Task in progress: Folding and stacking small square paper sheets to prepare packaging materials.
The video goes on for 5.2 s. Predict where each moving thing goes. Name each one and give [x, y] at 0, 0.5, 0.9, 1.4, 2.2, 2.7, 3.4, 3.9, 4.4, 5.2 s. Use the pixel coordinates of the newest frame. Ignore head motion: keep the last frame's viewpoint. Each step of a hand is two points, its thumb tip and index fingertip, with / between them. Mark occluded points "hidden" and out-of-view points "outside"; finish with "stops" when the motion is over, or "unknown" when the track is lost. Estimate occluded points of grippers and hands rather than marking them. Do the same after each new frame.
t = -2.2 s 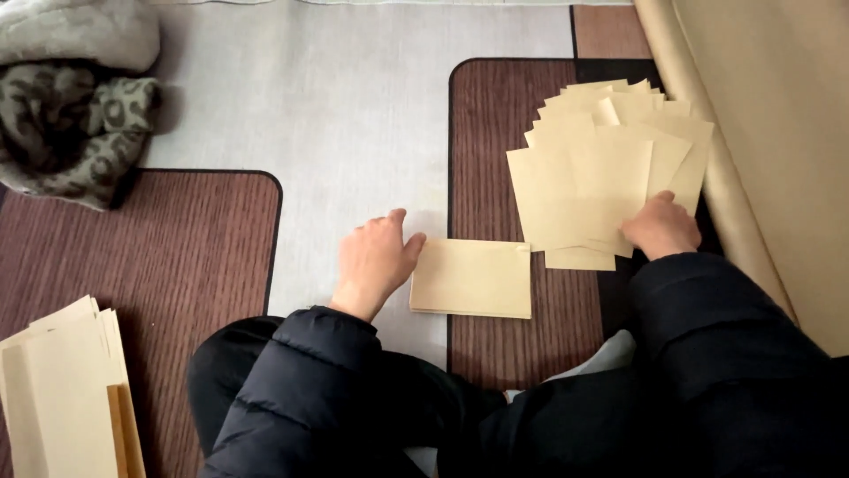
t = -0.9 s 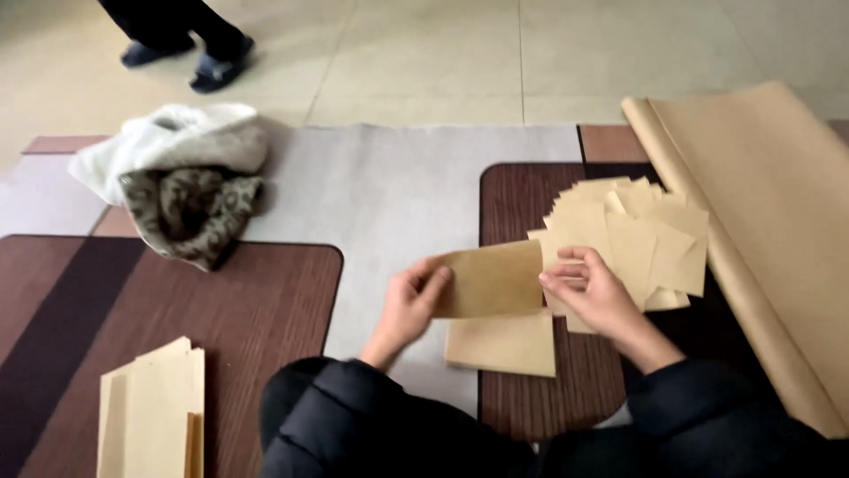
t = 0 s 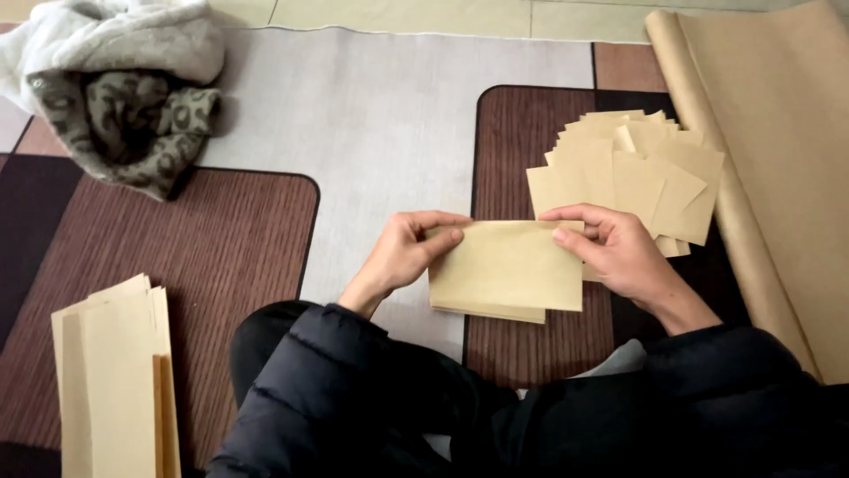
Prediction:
small tan paper sheet: [507, 264] [509, 267] [506, 264] [507, 264] [496, 268] [492, 280] [490, 283] [471, 274] [478, 275] [490, 277]
left hand: [460, 238]/[468, 224] [446, 234]/[462, 224] [447, 232]/[461, 221] [449, 230]/[457, 214] [438, 261]/[433, 261] [435, 269]/[433, 272] [440, 273]/[423, 267] [401, 249]/[396, 254] [396, 260]/[393, 221] outside
right hand: [557, 237]/[544, 217] [573, 238]/[554, 223] [572, 235]/[554, 222] [569, 238]/[552, 224] [551, 279]/[558, 289] [547, 288]/[554, 296] [548, 290]/[559, 296] [530, 261]/[551, 283] [441, 199]/[433, 195] [322, 218]/[306, 236]

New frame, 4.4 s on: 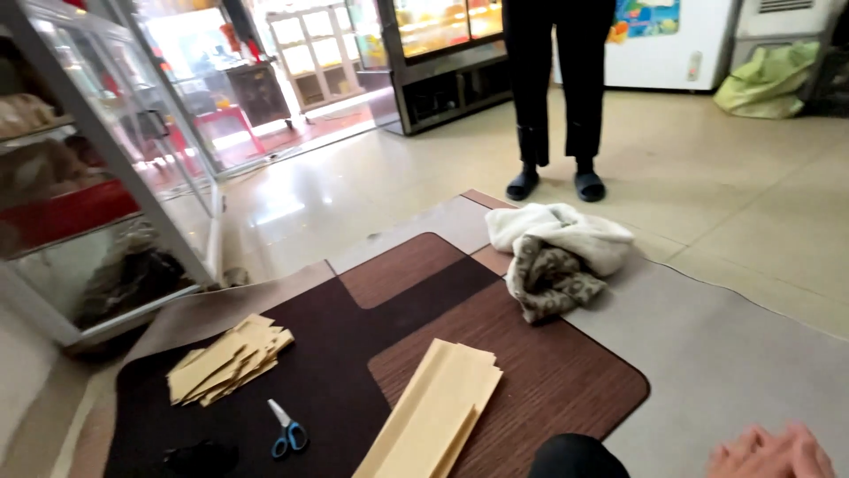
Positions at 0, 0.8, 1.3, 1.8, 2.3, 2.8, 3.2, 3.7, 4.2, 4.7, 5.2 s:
wooden-handled knife: hidden hidden outside outside outside [529, 414] [600, 400] stops
left hand: [756, 470]/[761, 435] outside/[433, 473] outside outside outside [482, 473]/[489, 452] [614, 354]/[610, 335] outside outside outside/[820, 424] [839, 459]/[834, 459]
right hand: [819, 454]/[801, 444] [735, 390]/[688, 392] [710, 403]/[686, 398] [717, 407]/[693, 398] [786, 454]/[754, 448] outside outside outside outside outside outside

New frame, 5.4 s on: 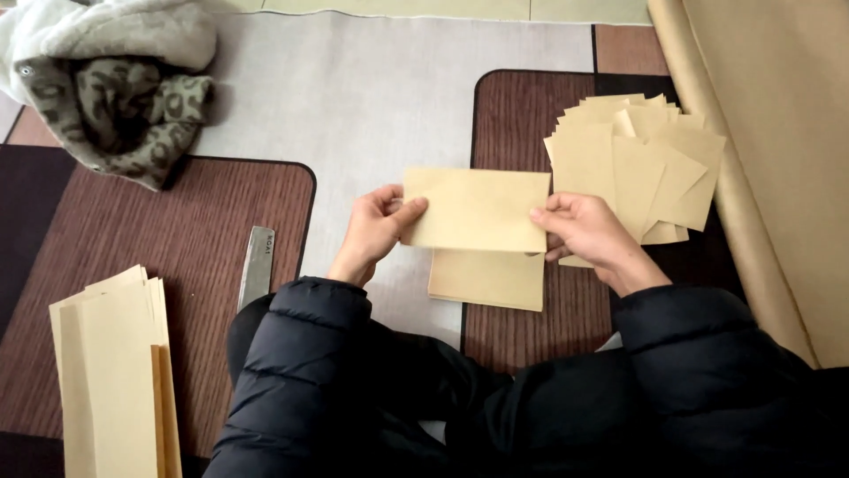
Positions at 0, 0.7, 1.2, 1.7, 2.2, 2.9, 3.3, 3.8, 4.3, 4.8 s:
small tan paper sheet: [475, 210] [490, 261] [488, 262] [487, 262] [488, 269] [488, 269] [488, 269] [488, 269] [488, 269] hidden
small tan paper sheet: [584, 159] [584, 159] [584, 159] [584, 159] [585, 159] [588, 147] [523, 201] [489, 220] [500, 240] [495, 263]
left hand: [419, 200]/[416, 199] [437, 260]/[429, 262] [436, 261]/[429, 264] [429, 258]/[421, 262] [426, 235]/[414, 225] [432, 223]/[418, 212] [446, 194]/[419, 173] [446, 205]/[442, 205] [443, 239]/[434, 244] [438, 255]/[436, 259]
right hand: [536, 216]/[541, 220] [547, 271]/[552, 279] [547, 272]/[553, 278] [540, 275]/[551, 277] [599, 205]/[627, 204] [628, 172]/[635, 171] [564, 203]/[565, 196] [540, 211]/[535, 211] [558, 246]/[566, 249] [559, 272]/[561, 278]

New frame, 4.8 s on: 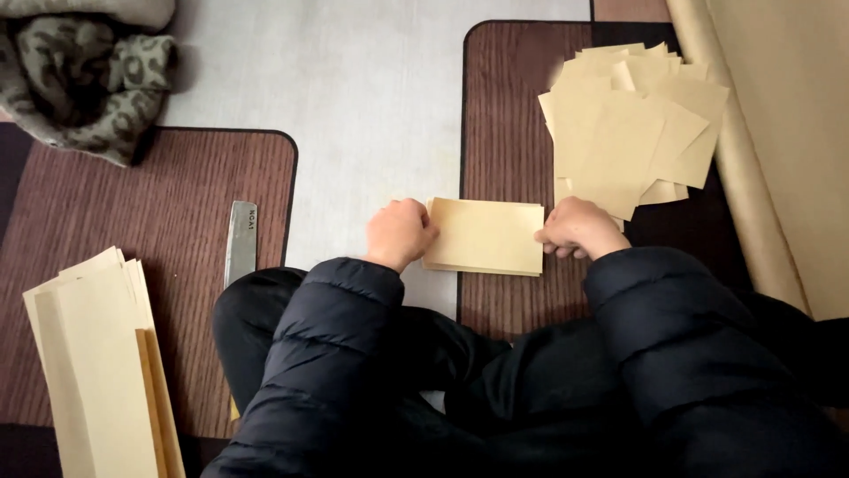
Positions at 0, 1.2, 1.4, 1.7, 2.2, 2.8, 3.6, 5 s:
small tan paper sheet: [620, 162] [620, 162] [620, 162] [620, 162] [620, 162] [632, 156] [633, 125] [485, 196]
left hand: [426, 228]/[424, 232] [447, 290]/[430, 291] [459, 294]/[444, 296] [482, 317]/[451, 294] outside/[220, 407] [362, 105]/[364, 93] [415, 118]/[419, 104] [435, 236]/[424, 245]
right hand: [551, 241]/[553, 247] [576, 237]/[582, 240] [593, 243]/[599, 252] [630, 260]/[639, 262] [643, 233]/[643, 251] [612, 202]/[635, 214] [696, 166]/[708, 156] [536, 252]/[542, 262]

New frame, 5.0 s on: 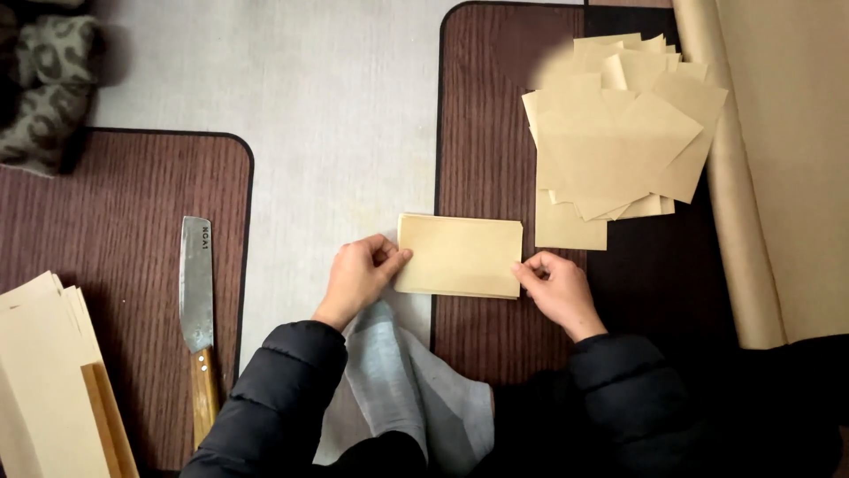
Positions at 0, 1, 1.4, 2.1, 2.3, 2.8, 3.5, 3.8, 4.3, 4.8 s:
small tan paper sheet: [459, 256] [472, 289] [472, 289] [472, 289] [472, 289] hidden hidden hidden hidden hidden
small tan paper sheet: [586, 157] [595, 163] [608, 166] [498, 253] [468, 245] [460, 270] [464, 284] [453, 303] stops
small tan paper sheet: [657, 137] [657, 137] [657, 137] [657, 137] [657, 137] [657, 137] [657, 137] [657, 137] [633, 154] [576, 150]
left hand: [408, 258]/[396, 266] [382, 239]/[384, 250] [381, 235]/[384, 240] [434, 244]/[430, 226] [411, 251]/[408, 242] [405, 257]/[393, 265] [409, 262]/[390, 270] [392, 243]/[380, 258] [387, 237]/[384, 252] [405, 209]/[395, 182]
right hand: [517, 271]/[523, 279] [615, 192]/[651, 175] [612, 206]/[648, 197] [543, 233]/[547, 221] [516, 261]/[512, 267] [515, 272]/[515, 281] [515, 270]/[524, 282] [562, 237]/[573, 245] [603, 207]/[615, 183] [600, 183]/[599, 165]

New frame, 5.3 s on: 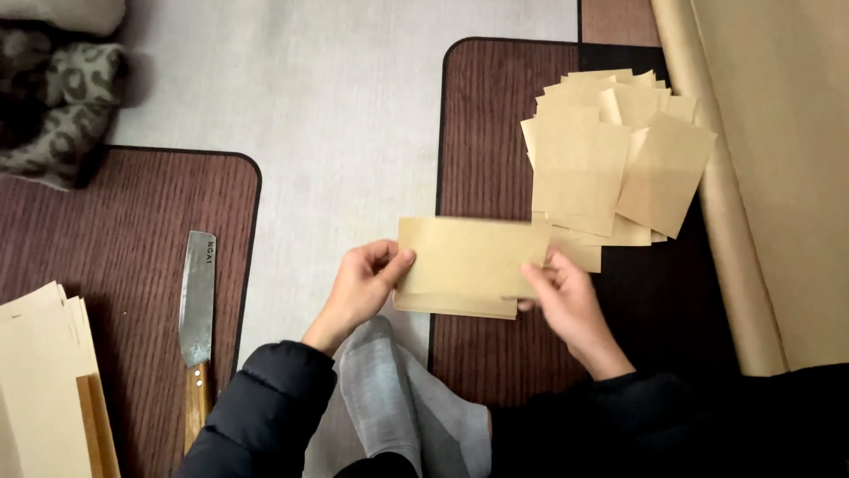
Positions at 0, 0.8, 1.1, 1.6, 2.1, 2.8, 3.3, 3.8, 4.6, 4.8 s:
small tan paper sheet: [472, 260] [457, 278] [457, 281] [459, 275] [461, 279] [461, 279] [461, 279] [461, 279] hidden hidden
small tan paper sheet: [666, 175] [666, 175] [666, 175] [666, 175] [720, 144] [743, 141] [478, 271] [463, 281] stops
left hand: [414, 254]/[412, 272] [407, 278]/[394, 286] [407, 280]/[390, 289] [400, 268]/[396, 273] [384, 249]/[385, 243] [416, 227]/[412, 206] [420, 262]/[412, 273] [404, 285]/[391, 292] [410, 280]/[389, 288] [399, 265]/[386, 278]
right hand: [526, 268]/[521, 263] [514, 283]/[518, 296] [511, 285]/[519, 300] [523, 285]/[521, 281] [623, 225]/[661, 185] [641, 210]/[642, 203] [520, 277]/[518, 287] [514, 286]/[516, 294] [513, 284]/[521, 294] [524, 281]/[525, 291]

